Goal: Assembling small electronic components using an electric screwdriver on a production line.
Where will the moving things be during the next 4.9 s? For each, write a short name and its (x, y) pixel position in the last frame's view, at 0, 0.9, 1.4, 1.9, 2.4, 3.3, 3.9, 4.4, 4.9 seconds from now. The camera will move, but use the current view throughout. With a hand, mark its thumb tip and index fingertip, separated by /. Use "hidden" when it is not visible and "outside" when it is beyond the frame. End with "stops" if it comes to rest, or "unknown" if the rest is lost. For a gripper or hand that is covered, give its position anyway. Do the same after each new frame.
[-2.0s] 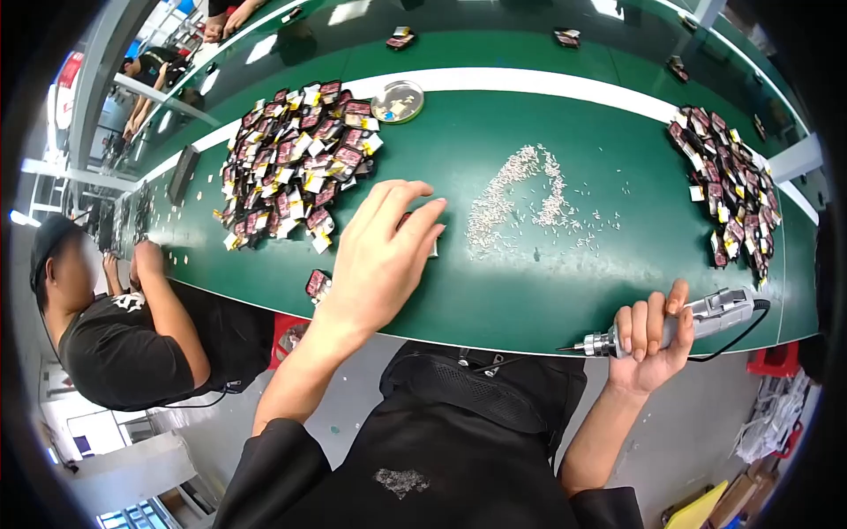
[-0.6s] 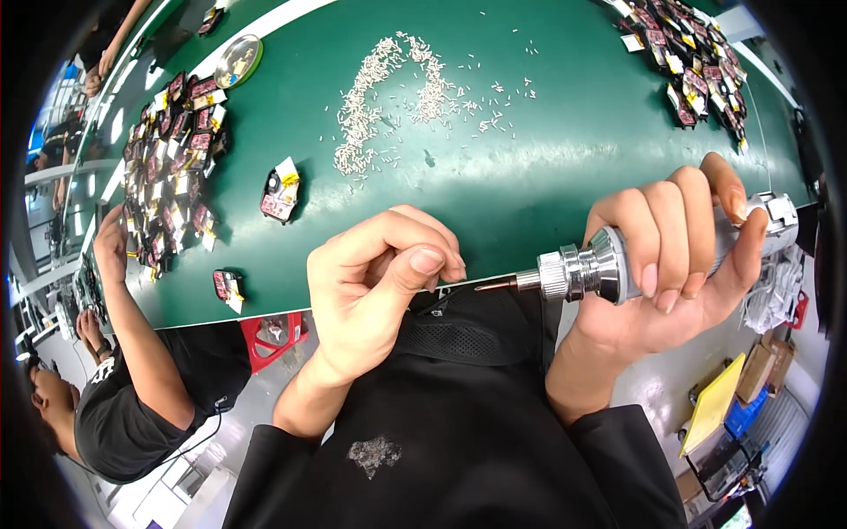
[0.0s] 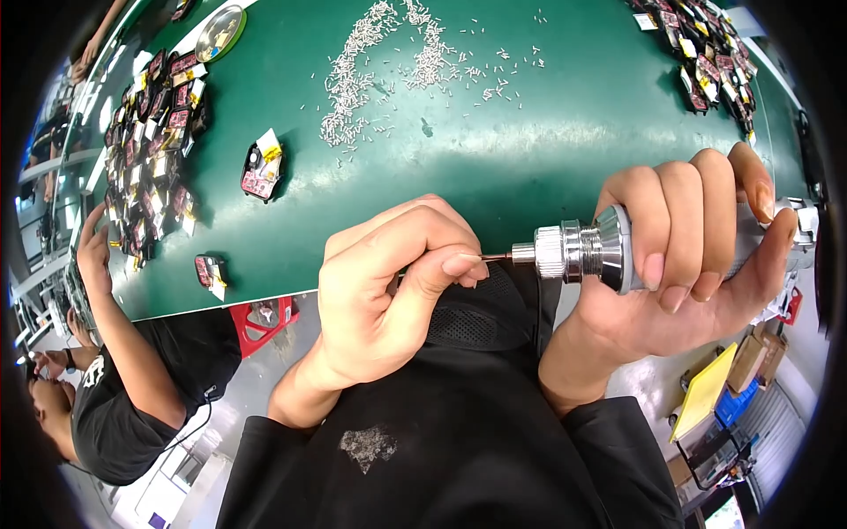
silver electric screwdriver: (675, 246) (645, 183) (648, 175) (659, 244) (606, 263) (609, 261) (628, 296) (709, 245) (704, 211)
black and red electronic module with battery: (181, 8) (181, 8) (140, 10) (495, 180) (505, 185) (524, 214) (525, 213) (525, 219) (531, 216)
tiny silver screw: (472, 258) hidden hidden (497, 295) (451, 336) hidden hidden (563, 229) (550, 208)
left hand: (468, 246)/(470, 264) (158, 37)/(146, 54) (168, 28)/(164, 23) (457, 207)/(511, 153) (482, 186)/(509, 159) (477, 245)/(507, 191) (492, 252)/(509, 200) (482, 249)/(508, 197) (487, 237)/(520, 191)
right hand: (796, 222)/(767, 203) (670, 147)/(650, 153) (664, 147)/(644, 154) (689, 216)/(670, 223) (592, 255)/(580, 260) (580, 258)/(571, 250) (568, 294)/(564, 254) (803, 269)/(776, 246) (802, 219)/(770, 194)

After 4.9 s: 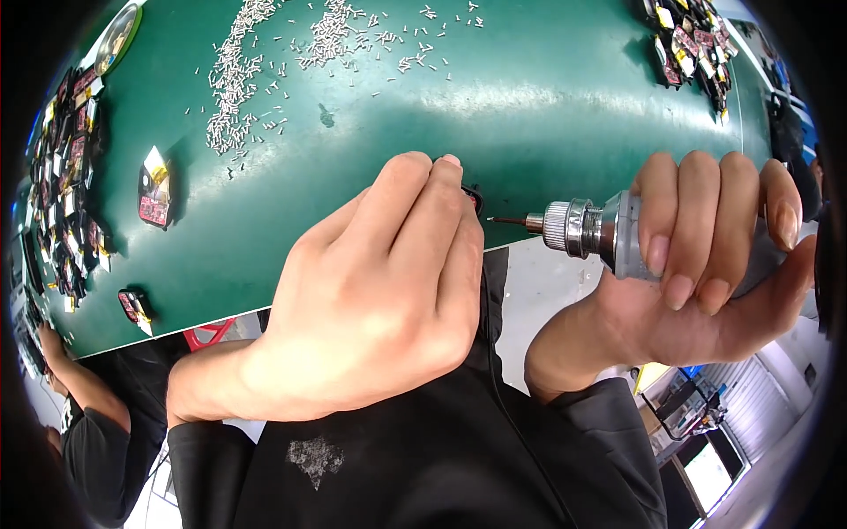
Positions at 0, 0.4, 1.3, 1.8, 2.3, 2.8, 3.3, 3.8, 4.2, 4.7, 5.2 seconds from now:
silver electric screwdriver: (695, 235) (686, 239) (658, 230) (644, 239) (711, 279) (660, 200) (629, 189) (656, 179) (653, 175) (659, 187) (637, 194)
black and red electronic module with battery: (471, 202) (468, 214) (461, 228) (467, 229) (454, 209) (41, 205) hidden hidden hidden hidden hidden
black and red electronic module with battery: (135, 308) (135, 308) (135, 308) (135, 308) (135, 308) (135, 308) (136, 313) (147, 181) hidden hidden hidden
black and red electronic module with battery: (156, 190) (156, 190) (156, 190) (156, 190) (156, 190) (156, 190) (156, 190) (162, 167) hidden hidden hidden
left hand: (416, 246)/(453, 193) (404, 251)/(443, 205) (400, 289)/(434, 220) (401, 275)/(440, 220) (410, 265)/(430, 213) unknown
right hand: (810, 271)/(784, 240) (802, 264)/(778, 236) (785, 213)/(740, 207) (790, 208)/(722, 225) (737, 294)/(660, 242) (703, 198)/(665, 188) (678, 156)/(644, 162) (648, 168)/(619, 177) (631, 173)/(607, 185) (673, 171)/(635, 176) (675, 168)/(643, 172)

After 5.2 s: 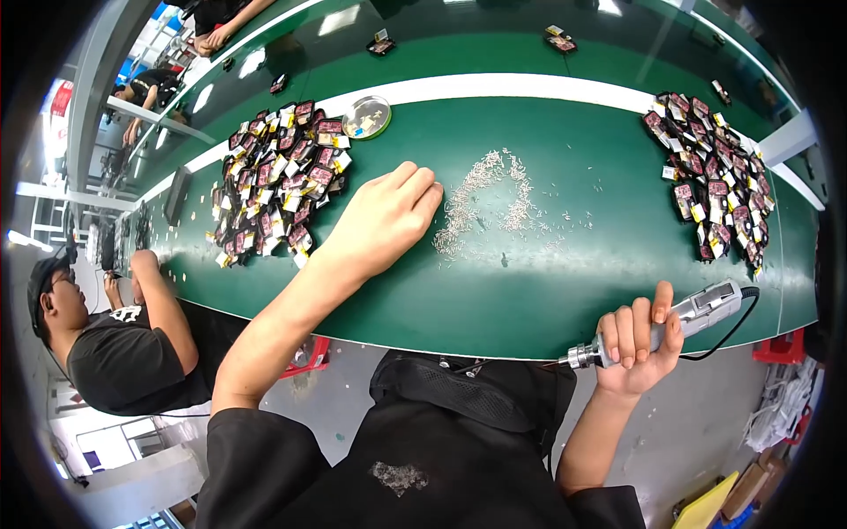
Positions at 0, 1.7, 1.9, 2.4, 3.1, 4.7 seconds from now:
silver electric screwdriver: (655, 331) (656, 352) (654, 337) (647, 320) (638, 311) (576, 370)
black and red electronic module with battery: (278, 83) (278, 83) (278, 83) (278, 83) (244, 98) (544, 318)
tiny silver screw: hidden (540, 334) (542, 326) (527, 319) (518, 317) hidden
left hand: (425, 199)/(432, 186) (530, 330)/(529, 333) (533, 324)/(536, 322) (247, 97)/(245, 104) (252, 101)/(242, 95) (513, 323)/(541, 303)
right hand: (680, 313)/(661, 318) (724, 339)/(701, 334) (720, 321)/(698, 316) (675, 294)/(664, 294) (661, 286)/(648, 292) (548, 353)/(544, 355)

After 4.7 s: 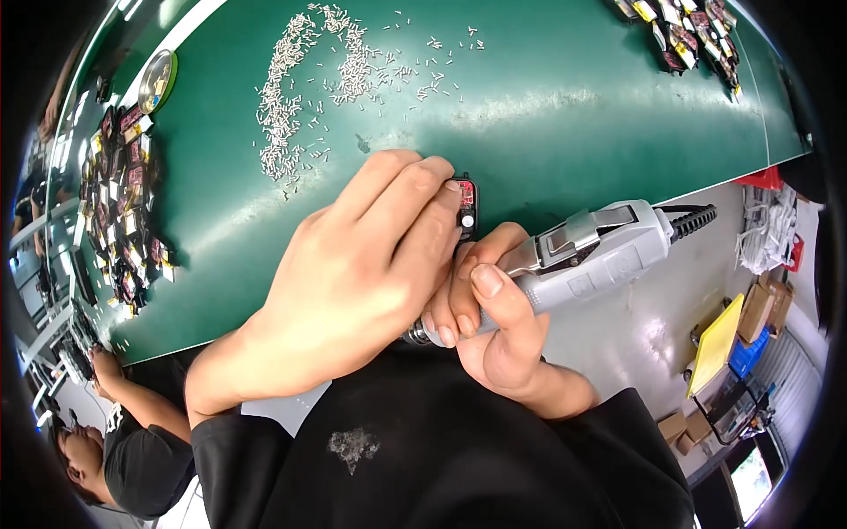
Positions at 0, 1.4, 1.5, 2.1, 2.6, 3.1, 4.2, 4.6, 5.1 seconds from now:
silver electric screwdriver: (536, 278) (549, 276) (545, 287) (549, 285) (602, 294) (630, 208) (636, 218) (629, 206) (626, 213)
black and red electronic module with battery: (463, 208) (459, 225) (463, 230) (466, 228) (467, 232) stops
left hand: (420, 233)/(445, 193) (415, 251)/(434, 213) (420, 258)/(439, 217) (425, 262)/(445, 214) (423, 268)/(442, 219) (410, 270)/(436, 220) (435, 271)/(439, 225) (437, 273)/(438, 225) (422, 278)/(436, 221)
right hand: (483, 267)/(480, 268) (493, 274)/(486, 278) (485, 287)/(482, 290) (473, 284)/(472, 284) (630, 292)/(594, 281) (776, 210)/(707, 171) (772, 231)/(719, 190) (771, 207)/(702, 168) unknown

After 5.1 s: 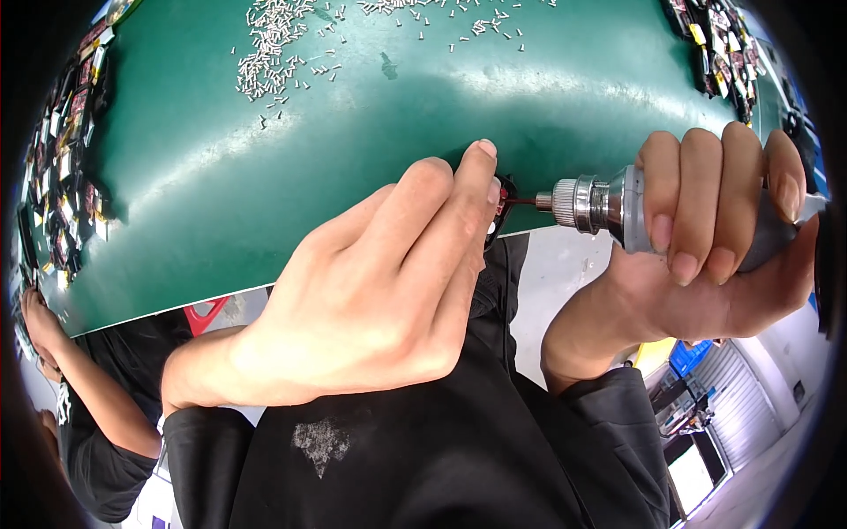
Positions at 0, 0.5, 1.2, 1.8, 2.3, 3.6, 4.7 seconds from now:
silver electric screwdriver: (704, 222) (701, 229) (682, 232) (677, 227) (670, 220) (697, 214) (701, 232)

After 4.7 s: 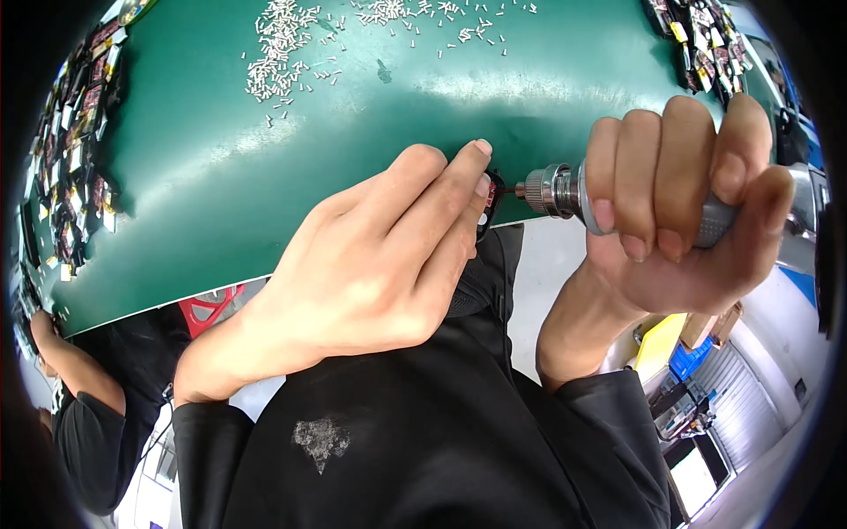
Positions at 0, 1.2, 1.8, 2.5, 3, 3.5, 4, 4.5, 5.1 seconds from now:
silver electric screwdriver: (668, 198) (668, 163) (661, 177) (719, 241) (710, 250) (685, 180) (649, 145) (648, 151) (662, 142)
tiny silver screw: hidden hidden hidden hidden (482, 261) (478, 183) (477, 150) (473, 171) (476, 172)
left hand: (441, 238)/(471, 178) (205, 97)/(208, 56) (225, 86)/(213, 75) unknown
right hand: (796, 203)/(733, 195) (698, 137)/(670, 140) (694, 149)/(670, 156) (817, 240)/(803, 231) (804, 245)/(789, 241) (749, 158)/(736, 157) (684, 114)/(670, 110) (682, 126)/(665, 126) (674, 113)/(659, 119)

